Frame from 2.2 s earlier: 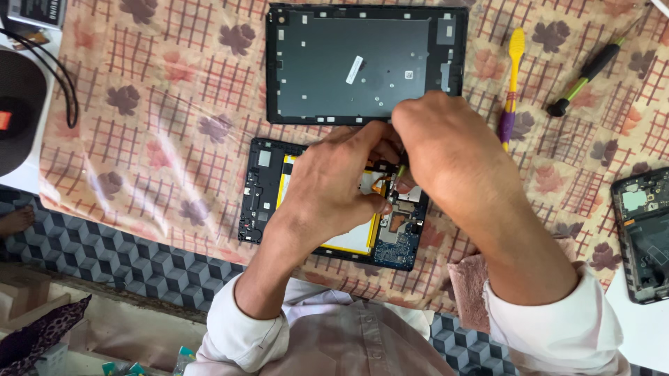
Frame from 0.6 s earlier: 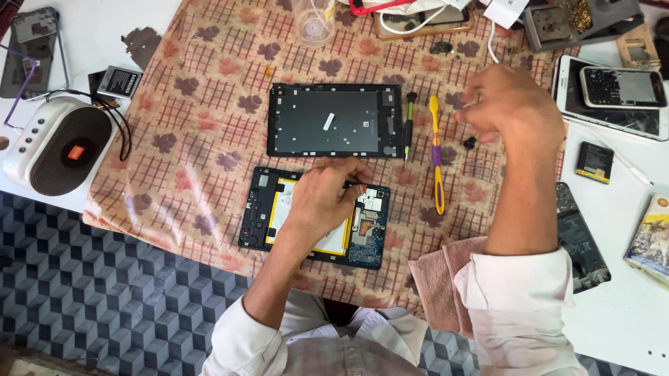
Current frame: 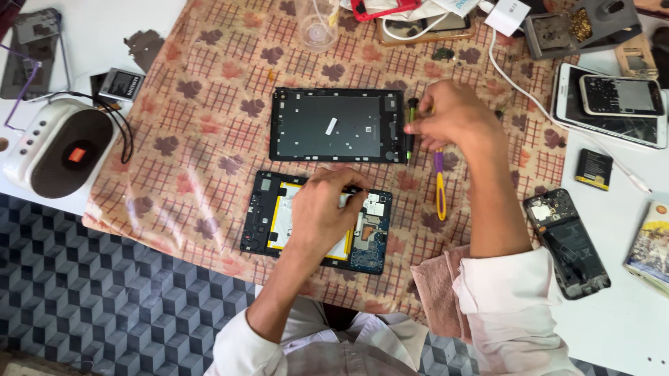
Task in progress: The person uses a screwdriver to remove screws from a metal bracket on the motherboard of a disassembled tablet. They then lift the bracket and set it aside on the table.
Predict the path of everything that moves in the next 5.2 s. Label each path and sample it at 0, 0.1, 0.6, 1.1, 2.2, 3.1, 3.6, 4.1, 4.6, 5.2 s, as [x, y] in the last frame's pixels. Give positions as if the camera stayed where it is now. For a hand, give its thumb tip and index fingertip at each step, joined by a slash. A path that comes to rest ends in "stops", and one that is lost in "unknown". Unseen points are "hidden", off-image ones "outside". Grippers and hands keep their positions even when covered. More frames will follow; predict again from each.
black and green precision screwdriver: [411, 132] [410, 132] [399, 92] [375, 101] [361, 97] [410, 83] [453, 260] [449, 275] [447, 270] [446, 269]
left hand: [361, 193]/[364, 186] [363, 193]/[366, 185] [364, 196]/[366, 191] [363, 196]/[365, 192] [363, 194]/[364, 192] [366, 192]/[371, 187] [365, 242]/[369, 202] [367, 263]/[372, 207] [366, 259]/[371, 202] [374, 249]/[373, 196]
right hand: [411, 127]/[422, 120] [407, 128]/[418, 105] [397, 100]/[399, 83] [374, 112]/[380, 99] [357, 108]/[365, 93] [403, 95]/[417, 75] [455, 267]/[467, 254] [447, 280]/[463, 268] stops

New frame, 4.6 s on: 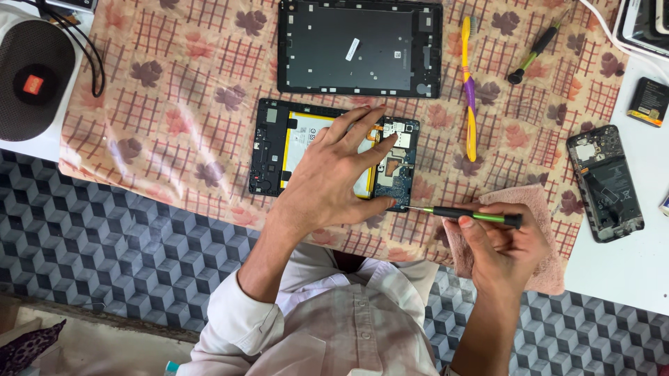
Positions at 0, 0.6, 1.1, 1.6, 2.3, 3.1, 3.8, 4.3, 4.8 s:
black and green precision screwdriver: [466, 214] [466, 214] [466, 214] [474, 216] [475, 213] [470, 189] [462, 199] [460, 201] [466, 201]
left hand: [385, 205]/[393, 143] [394, 195]/[394, 135] [398, 202]/[391, 126] [402, 201]/[397, 120] [400, 202]/[410, 127] [396, 202]/[422, 141] [393, 201]/[422, 143] [393, 196]/[421, 138] [394, 195]/[421, 137]
right hand: [466, 220]/[485, 210] [467, 221]/[484, 209] [465, 221]/[482, 209] [477, 219]/[490, 209] [475, 219]/[488, 206] [470, 193]/[519, 165] [463, 204]/[514, 199] [461, 204]/[512, 203] [465, 204]/[519, 203]

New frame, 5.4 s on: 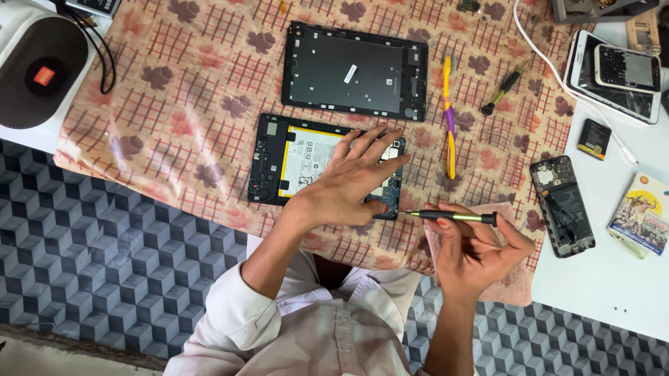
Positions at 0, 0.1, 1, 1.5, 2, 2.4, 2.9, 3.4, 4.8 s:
black and green precision screwdriver: [447, 215] [450, 215] [451, 220] [464, 217] [471, 218] [434, 204] [424, 209] [423, 210] [417, 213]
left hand: [382, 210]/[407, 156] [380, 210]/[407, 157] [392, 207]/[409, 157] [393, 234]/[408, 213] [388, 213]/[399, 203] [370, 187]/[378, 175] [367, 186]/[374, 175] stops
right hand: [447, 217]/[492, 219] [449, 217]/[494, 221] [449, 219]/[496, 222] [468, 224]/[515, 216] [474, 222]/[521, 226] [434, 210]/[461, 204] [424, 214]/[450, 211] [422, 215]/[446, 218] [409, 214]/[439, 215]

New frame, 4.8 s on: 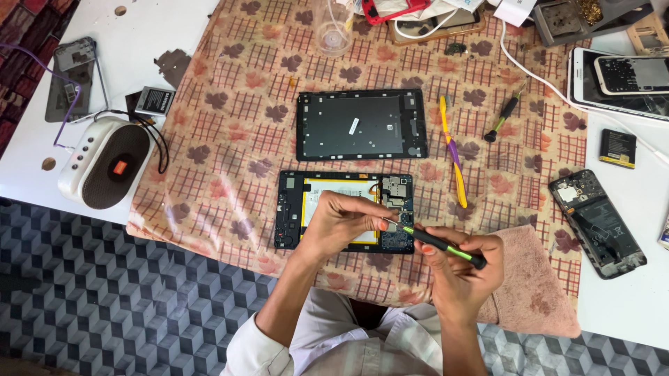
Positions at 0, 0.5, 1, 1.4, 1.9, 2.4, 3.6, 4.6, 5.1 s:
black and green precision screwdriver: [439, 243] [481, 265] [472, 276] [471, 274] [451, 237] [440, 240] [438, 234] [430, 244] [430, 243]
left hand: [385, 224]/[390, 212] [391, 218]/[398, 191] [404, 241]/[415, 205] [405, 241]/[417, 207] [395, 232]/[411, 208] [396, 225]/[405, 194] [318, 222]/[316, 193] [394, 220]/[387, 180] [391, 219]/[387, 190]
right hand: [431, 245]/[462, 244] [470, 267]/[509, 263] [459, 275]/[490, 269] [457, 274]/[488, 268] [441, 246]/[469, 221] [429, 248]/[460, 222] [452, 254]/[454, 218] [419, 259]/[448, 226] [421, 259]/[440, 217]

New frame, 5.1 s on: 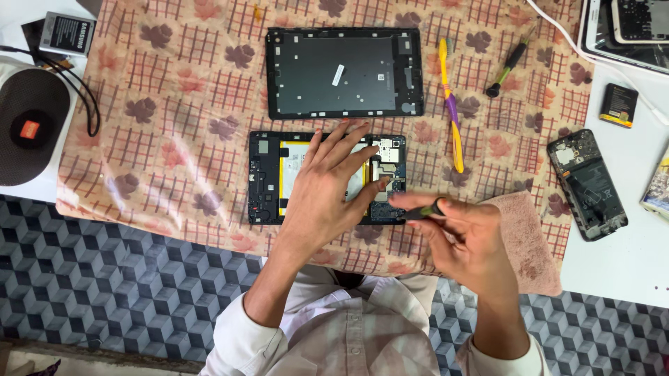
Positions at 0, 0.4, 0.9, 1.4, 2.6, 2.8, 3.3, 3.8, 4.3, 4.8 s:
black and green precision screwdriver: [422, 212] [435, 200] [428, 197] [432, 178] [430, 204] [429, 202] [433, 193] [432, 209] [448, 199] [430, 189]
left hand: [378, 183]/[374, 152] [382, 181]/[376, 149] [381, 177]/[372, 143] [380, 169]/[371, 136] [382, 176]/[374, 149] [383, 175]/[375, 148] [385, 172]/[378, 147] [384, 177]/[377, 153] [386, 172]/[380, 150] [391, 165]/[385, 143]
right hand: [410, 227]/[436, 186] [417, 213]/[464, 175] [418, 220]/[453, 188] [408, 192]/[455, 163] [417, 216]/[454, 189] [408, 215]/[452, 200] [429, 210]/[459, 184] [423, 218]/[465, 204] [435, 213]/[480, 194] [423, 203]/[457, 181]

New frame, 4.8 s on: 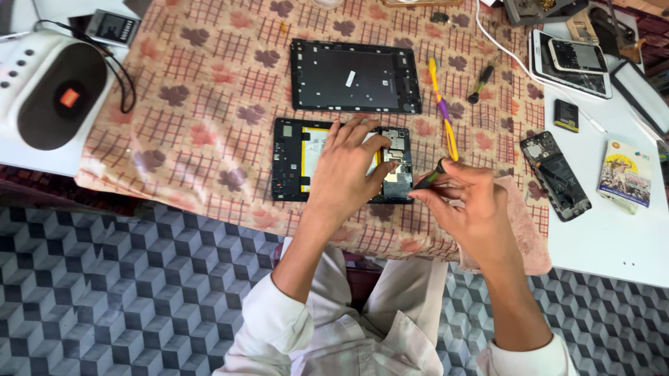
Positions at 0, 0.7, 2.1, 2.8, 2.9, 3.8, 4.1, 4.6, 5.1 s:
black and green precision screwdriver: [430, 179] [427, 175] [439, 171] [394, 139] [394, 138] [394, 135] [398, 136] [449, 189] [432, 212]
left hand: [392, 163]/[385, 144] [391, 163]/[384, 145] [378, 177]/[377, 153] [377, 175]/[378, 153] [377, 175]/[378, 153] [378, 173]/[377, 151] [378, 174]/[379, 154] [378, 172]/[375, 149] [375, 167]/[374, 149]
right hand: [423, 194]/[454, 167] [416, 191]/[446, 162] [451, 175]/[489, 186] [405, 163]/[414, 161] [406, 164]/[414, 162] [406, 159]/[414, 159] [415, 160]/[422, 159] [475, 203]/[487, 215] [458, 222]/[471, 230]

